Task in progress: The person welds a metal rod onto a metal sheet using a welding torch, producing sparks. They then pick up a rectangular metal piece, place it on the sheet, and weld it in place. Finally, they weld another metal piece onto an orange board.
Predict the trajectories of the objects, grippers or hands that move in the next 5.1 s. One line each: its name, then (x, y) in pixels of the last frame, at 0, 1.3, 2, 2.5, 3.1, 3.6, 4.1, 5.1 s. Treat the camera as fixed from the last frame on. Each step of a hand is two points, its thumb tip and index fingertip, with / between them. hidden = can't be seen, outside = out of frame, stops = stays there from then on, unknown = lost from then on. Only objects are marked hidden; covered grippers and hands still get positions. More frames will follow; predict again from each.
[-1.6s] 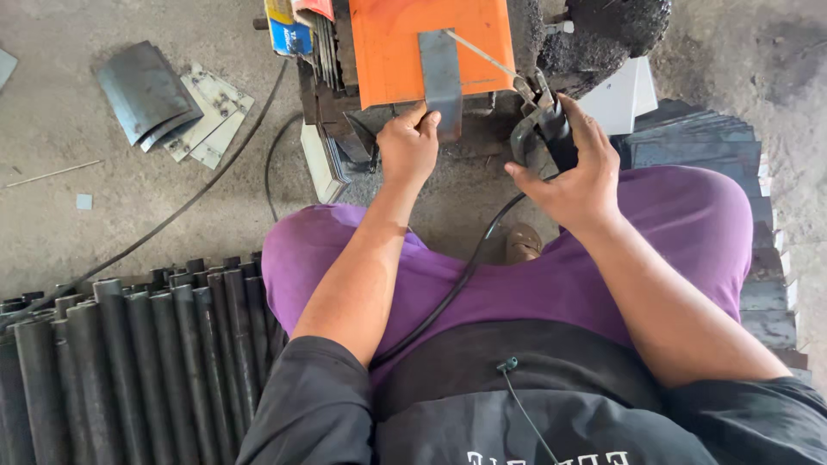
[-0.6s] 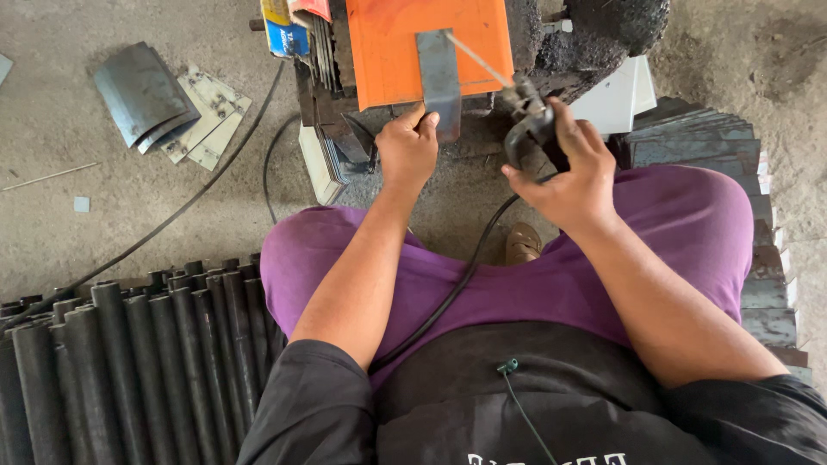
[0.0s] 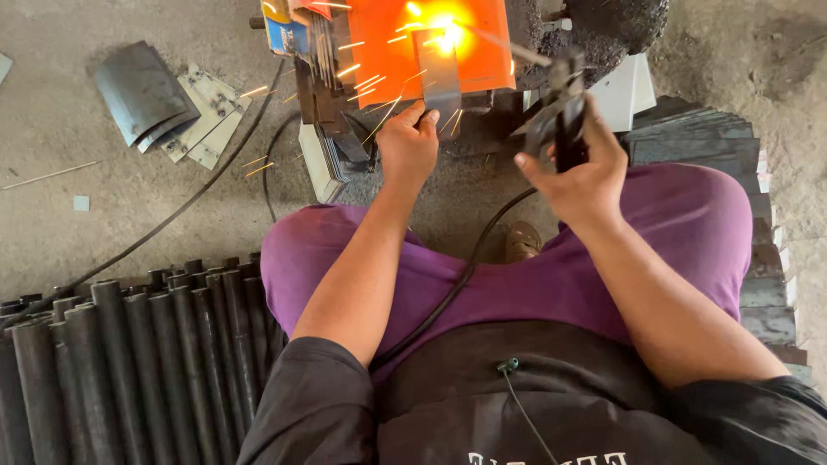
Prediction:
black welding electrode holder with rod: (566, 114) (575, 94) (580, 92) (588, 87) (578, 95) (579, 98) (572, 105) (568, 99)
right hand: (523, 155)/(563, 99) (530, 142)/(557, 88) (536, 134)/(561, 90) (540, 131)/(569, 88) (537, 134)/(560, 93) (536, 141)/(563, 90) (527, 148)/(554, 108) (529, 141)/(552, 99)

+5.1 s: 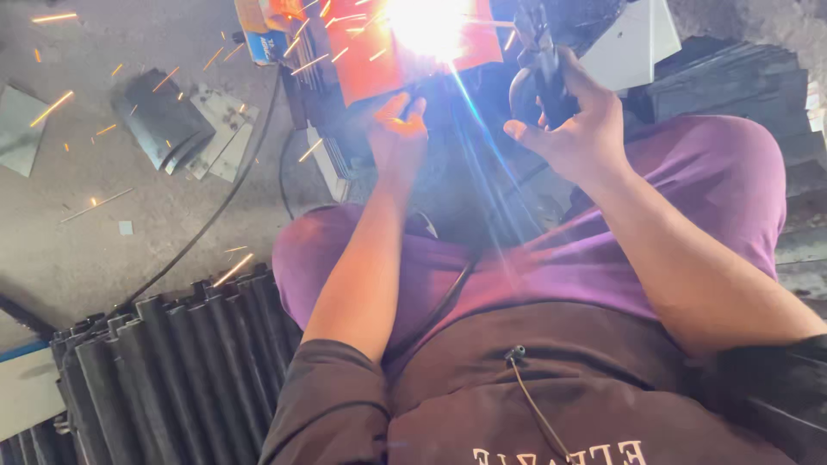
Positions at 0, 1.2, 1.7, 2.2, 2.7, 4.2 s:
black welding electrode holder with rod: (547, 74) (386, 193) (373, 191) (369, 179) (369, 176) (369, 166)
left hand: (422, 101)/(410, 93) (439, 120)/(436, 132) (448, 117)/(431, 136) (448, 108)/(447, 104) (453, 108)/(448, 105) (455, 112)/(443, 121)
right hand: (512, 123)/(531, 76) (410, 224)/(396, 185) (397, 220)/(380, 182) (396, 212)/(380, 175) (392, 212)/(379, 171) (393, 206)/(384, 159)

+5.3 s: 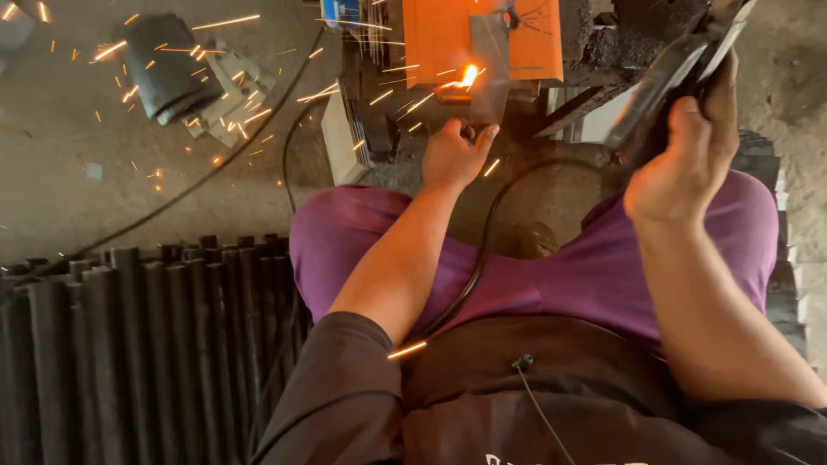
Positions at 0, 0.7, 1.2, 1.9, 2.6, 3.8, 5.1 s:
black welding electrode holder with rod: (678, 84) (621, 119) (619, 119) (601, 123) (600, 121) (589, 121) (629, 105)
left hand: (495, 129)/(467, 141) (487, 126)/(460, 135) (487, 123)/(456, 116) (478, 126)/(442, 116) (485, 123)/(456, 137) (480, 199)/(462, 183) (499, 185)/(486, 113)
right hand: (663, 107)/(703, 48) (570, 163)/(648, 100) (571, 164)/(612, 102) (550, 168)/(622, 101) (550, 166)/(627, 101) (545, 171)/(612, 99) (585, 146)/(639, 86)

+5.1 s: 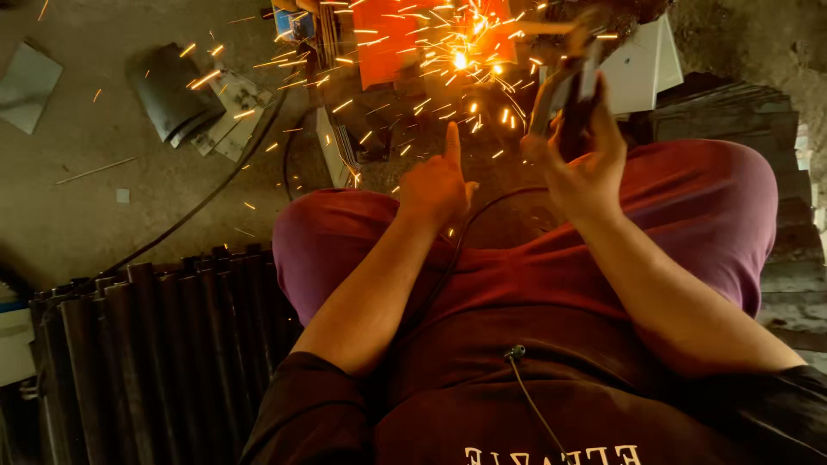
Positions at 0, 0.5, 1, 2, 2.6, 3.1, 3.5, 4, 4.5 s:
black welding electrode holder with rod: (578, 88) (420, 122) (404, 110) (404, 102) (404, 97) (400, 95) (400, 96) (401, 94) (407, 115)
left hand: (477, 182)/(452, 112) (487, 182)/(477, 142) (500, 187)/(493, 153) (502, 171)/(501, 143) (500, 183)/(502, 162) (499, 177)/(507, 158) (505, 175)/(515, 150) (502, 175)/(505, 147) (497, 173)/(497, 147)
right hand: (540, 136)/(585, 67) (452, 161)/(449, 120) (426, 148)/(419, 105) (428, 141)/(419, 102) (429, 139)/(422, 99) (426, 137)/(420, 94) (426, 138)/(419, 95) (430, 135)/(423, 93) (434, 155)/(427, 114)

